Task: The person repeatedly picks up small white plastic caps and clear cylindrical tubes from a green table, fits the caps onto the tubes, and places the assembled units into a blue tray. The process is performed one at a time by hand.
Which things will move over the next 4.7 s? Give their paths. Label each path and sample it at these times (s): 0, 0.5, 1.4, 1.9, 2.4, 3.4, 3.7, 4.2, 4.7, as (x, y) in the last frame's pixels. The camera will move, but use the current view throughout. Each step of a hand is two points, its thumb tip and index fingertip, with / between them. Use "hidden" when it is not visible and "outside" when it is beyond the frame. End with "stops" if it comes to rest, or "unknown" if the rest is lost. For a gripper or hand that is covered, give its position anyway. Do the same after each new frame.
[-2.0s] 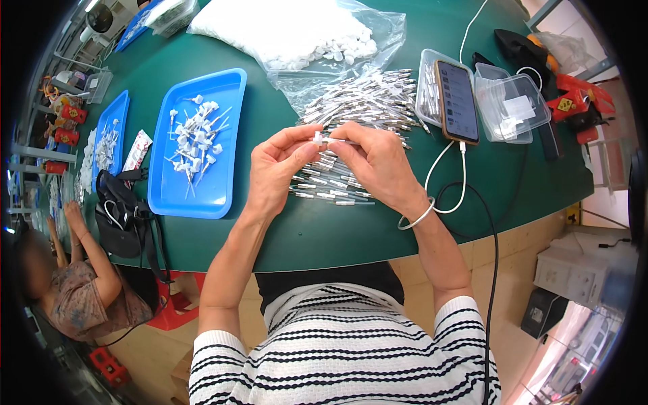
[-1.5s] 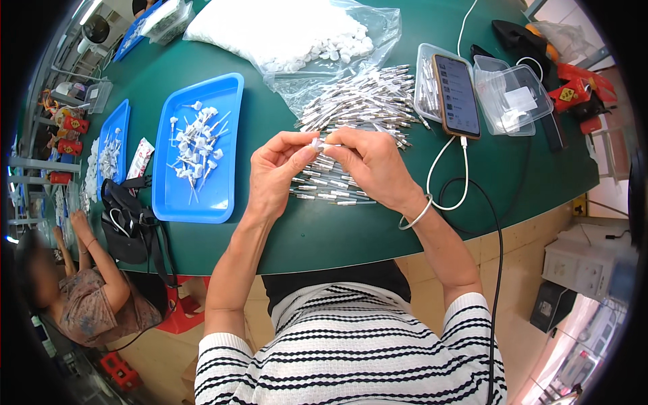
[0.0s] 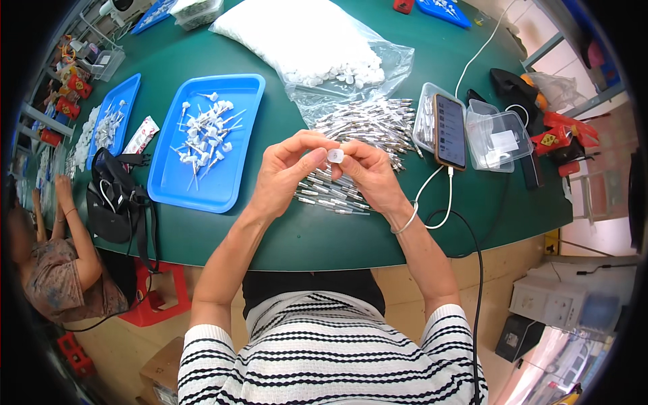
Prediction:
left hand: (323, 154)/(335, 149) (326, 161)/(329, 155) (324, 150)/(323, 156) stops
right hand: (341, 160)/(329, 157) (337, 165)/(328, 161) (339, 159)/(336, 148) stops

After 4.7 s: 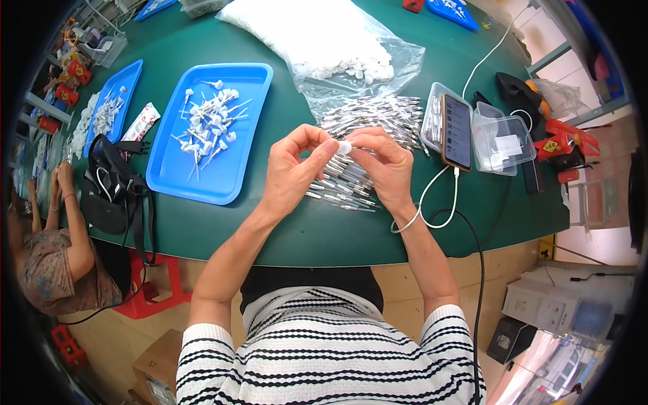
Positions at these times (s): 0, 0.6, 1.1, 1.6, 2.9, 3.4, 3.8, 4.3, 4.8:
white plastic cap: hidden hidden hidden hidden hidden (352, 129) (334, 139) stops
clear tube with metal tip: (357, 209) (357, 209) (357, 209) (346, 210) (434, 135) (404, 121) (365, 132) stops
left hand: (334, 143)/(332, 147) (336, 145)/(338, 151) (306, 125)/(309, 131) (279, 166)/(285, 158) (360, 79)/(365, 75) (350, 127)/(353, 120) (331, 144)/(337, 131) (322, 141)/(331, 129) (323, 137)/(331, 131)
right hand: (349, 155)/(350, 143) (349, 153)/(349, 141) (365, 141)/(365, 123) (356, 211)/(359, 207) (422, 135)/(418, 130) (399, 123)/(394, 117) (358, 132)/(353, 128) (355, 139)/(353, 135) (357, 137)/(356, 134)

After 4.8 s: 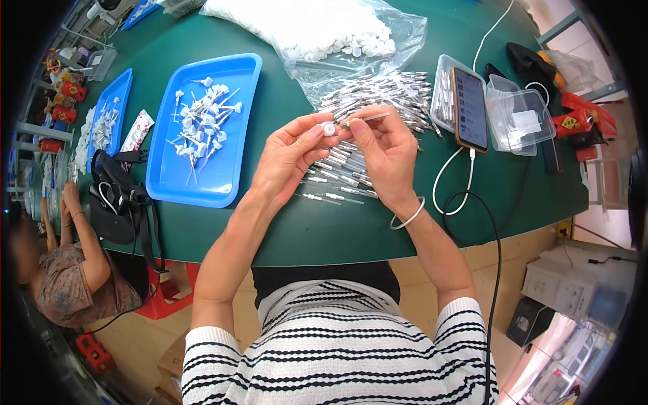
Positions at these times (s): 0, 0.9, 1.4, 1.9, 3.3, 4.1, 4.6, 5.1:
left hand: (320, 126)/(329, 117) (330, 138)/(333, 136) (327, 140)/(330, 136) (325, 136)/(328, 134) (319, 129)/(331, 118) stops
right hand: (355, 123)/(355, 119) (351, 126)/(353, 129) (350, 126)/(354, 130) (354, 121)/(356, 126) (358, 124)/(359, 120) (350, 130)/(355, 126) (346, 133)/(354, 129) (344, 136)/(350, 128)

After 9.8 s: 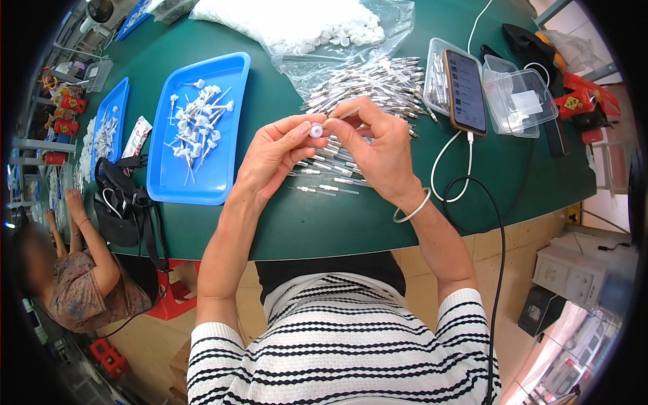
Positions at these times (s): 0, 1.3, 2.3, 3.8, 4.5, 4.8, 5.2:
white plastic cap: hidden (314, 141) (304, 142) hidden (303, 128) (310, 126) (312, 128)
clear tube with metal tip: (341, 116) (347, 109) (347, 107) (332, 117) (354, 107) (345, 114) (342, 115)
right hand: (330, 124)/(333, 117) (343, 114)/(337, 111) (346, 113)/(340, 111) (332, 120)/(326, 108) (346, 114)/(347, 105) (335, 119)/(337, 115) (332, 121)/(333, 118)

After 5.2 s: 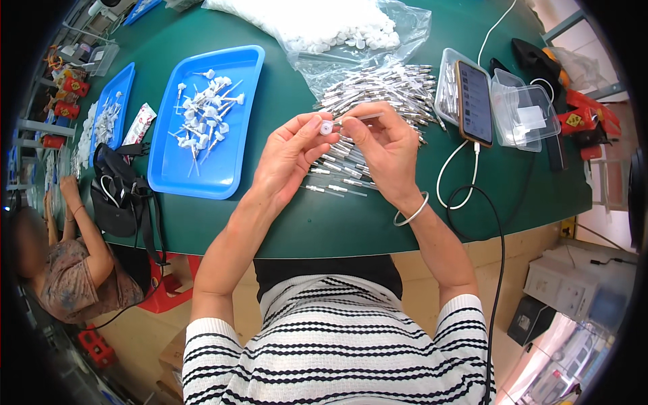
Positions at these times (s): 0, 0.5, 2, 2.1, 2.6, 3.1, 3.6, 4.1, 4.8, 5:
clear tube with metal tip: (359, 117) (358, 119) (355, 126) (355, 126) (355, 126) stops

